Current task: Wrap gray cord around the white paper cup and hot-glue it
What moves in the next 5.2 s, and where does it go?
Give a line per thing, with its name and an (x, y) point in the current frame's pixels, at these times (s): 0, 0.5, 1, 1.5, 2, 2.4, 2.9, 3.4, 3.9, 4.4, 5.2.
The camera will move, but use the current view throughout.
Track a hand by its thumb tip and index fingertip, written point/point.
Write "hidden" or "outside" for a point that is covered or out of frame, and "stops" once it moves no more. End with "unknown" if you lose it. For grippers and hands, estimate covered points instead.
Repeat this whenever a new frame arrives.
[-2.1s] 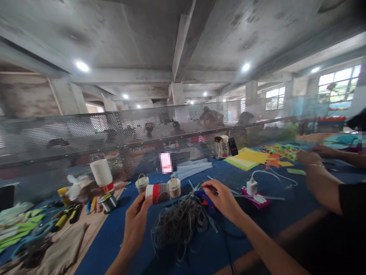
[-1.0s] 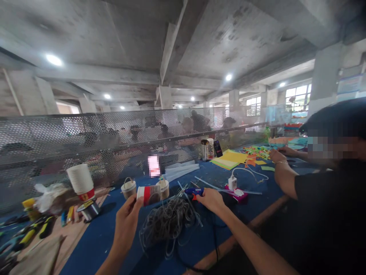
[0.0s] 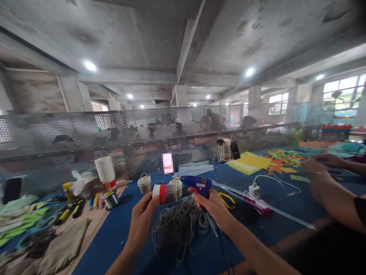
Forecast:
blue hot glue gun: (197, 185) (187, 195) (185, 197) (184, 198) (184, 199) (184, 200) (184, 200) (184, 201) (184, 201) (185, 199) (186, 198)
right hand: (193, 193)/(190, 191) (184, 203)/(184, 204) (183, 206)/(189, 209) (183, 207)/(186, 208) (183, 208)/(185, 209) (183, 209)/(185, 210) (183, 210)/(185, 210) (183, 210)/(184, 210) (184, 209)/(184, 210) (184, 208)/(184, 207) (184, 206)/(184, 205)

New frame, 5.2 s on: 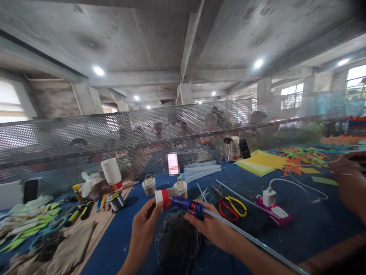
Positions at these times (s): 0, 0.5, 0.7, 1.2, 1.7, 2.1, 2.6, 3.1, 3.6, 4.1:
blue hot glue gun: (190, 206) (189, 207) (188, 208) (189, 207) (191, 203) (192, 202) (194, 200) (192, 201) (190, 206) (193, 199)
left hand: (163, 202)/(165, 197) (161, 202)/(163, 199) (161, 201)/(163, 201) (163, 202)/(164, 200) (166, 204)/(167, 202) (167, 205)/(168, 203) (167, 207)/(167, 210) (166, 205)/(167, 203) (163, 201)/(164, 198) (164, 202)/(166, 199)
right hand: (188, 215)/(188, 213) (188, 219)/(187, 215) (187, 218)/(186, 215) (188, 217)/(188, 214) (189, 213)/(190, 211) (190, 211)/(192, 212) (190, 209)/(193, 213) (189, 211)/(191, 214) (187, 215)/(190, 219) (189, 207)/(191, 216)

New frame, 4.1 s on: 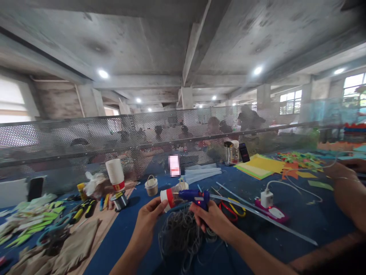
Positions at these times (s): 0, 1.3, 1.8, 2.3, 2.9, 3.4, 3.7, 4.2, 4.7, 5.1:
white paper cup with red band: (171, 196) (172, 198) (173, 199) (175, 200) (172, 199) (180, 206) (181, 209) (183, 210) stops
blue hot glue gun: (196, 197) hidden (231, 205) stops
left hand: (168, 200)/(169, 198) (167, 200)/(167, 197) (168, 201)/(169, 198) (172, 203)/(173, 198) (168, 201)/(170, 196) (177, 208)/(179, 208) (178, 210)/(179, 214) (178, 212)/(180, 215) (178, 214)/(180, 216) (178, 216)/(181, 219)

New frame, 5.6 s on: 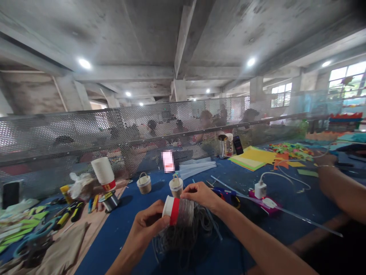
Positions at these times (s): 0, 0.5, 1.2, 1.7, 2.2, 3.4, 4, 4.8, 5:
white paper cup with red band: (178, 212) (171, 196) (168, 203) (172, 207) (161, 196) stops
blue hot glue gun: (226, 196) (226, 196) (226, 196) (226, 196) (226, 196) (226, 196) (223, 187) (193, 177) (190, 178)
left hand: (170, 217)/(174, 218) (165, 205)/(170, 200) (160, 203)/(164, 204) (162, 207)/(163, 211) (156, 199)/(158, 195) (156, 200)/(158, 195) (155, 201)/(158, 193) (156, 199)/(159, 198) (157, 199)/(159, 197)
right hand: (181, 197)/(181, 198) (186, 188)/(182, 189) (184, 198)/(181, 188) (184, 203)/(179, 199) (188, 199)/(181, 201) (224, 197)/(235, 203) (225, 192)/(229, 200) (189, 189)/(186, 188) (185, 191)/(182, 192)

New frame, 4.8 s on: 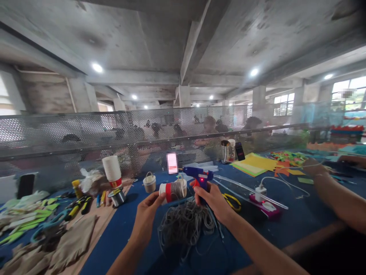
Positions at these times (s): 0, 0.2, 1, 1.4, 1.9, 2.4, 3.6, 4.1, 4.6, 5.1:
blue hot glue gun: (199, 176) (196, 177) (191, 194) (190, 194) (190, 196) (190, 195) (192, 192) (193, 191) (194, 190) (194, 188)
right hand: (196, 186)/(192, 186) (192, 188)/(188, 190) (189, 202)/(191, 207) (188, 202)/(192, 208) (189, 203)/(191, 206) (189, 202)/(193, 209) (190, 199)/(193, 205) (192, 197)/(194, 203) (192, 196)/(193, 200) (193, 194)/(196, 203)

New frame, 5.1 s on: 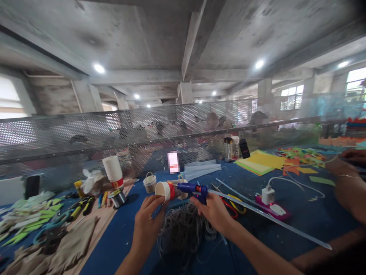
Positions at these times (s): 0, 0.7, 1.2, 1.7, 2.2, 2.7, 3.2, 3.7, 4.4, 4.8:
white paper cup with red band: (166, 191) (165, 190) (164, 190) (166, 193) (166, 192) (165, 192) (167, 193) (168, 193) (168, 193) (173, 199)
blue hot glue gun: (194, 191) (190, 196) (189, 198) (192, 192) (192, 189) (209, 188) (229, 198) (234, 204) (230, 199) (230, 199)
left hand: (167, 203)/(168, 201) (166, 200)/(166, 197) (162, 198)/(163, 197) (162, 197)/(163, 193) (162, 197)/(164, 193) (161, 197)/(162, 191) (163, 197)/(164, 192) (164, 198)/(164, 193) (163, 199)/(166, 194) (168, 202)/(172, 196)
right hand: (192, 197)/(196, 207) (190, 203)/(193, 209) (189, 206)/(191, 209) (189, 201)/(197, 219) (190, 199)/(193, 210) (206, 192)/(208, 197) (227, 189)/(225, 199) (228, 193)/(235, 208) (180, 210)/(181, 209) (186, 188)/(184, 188)

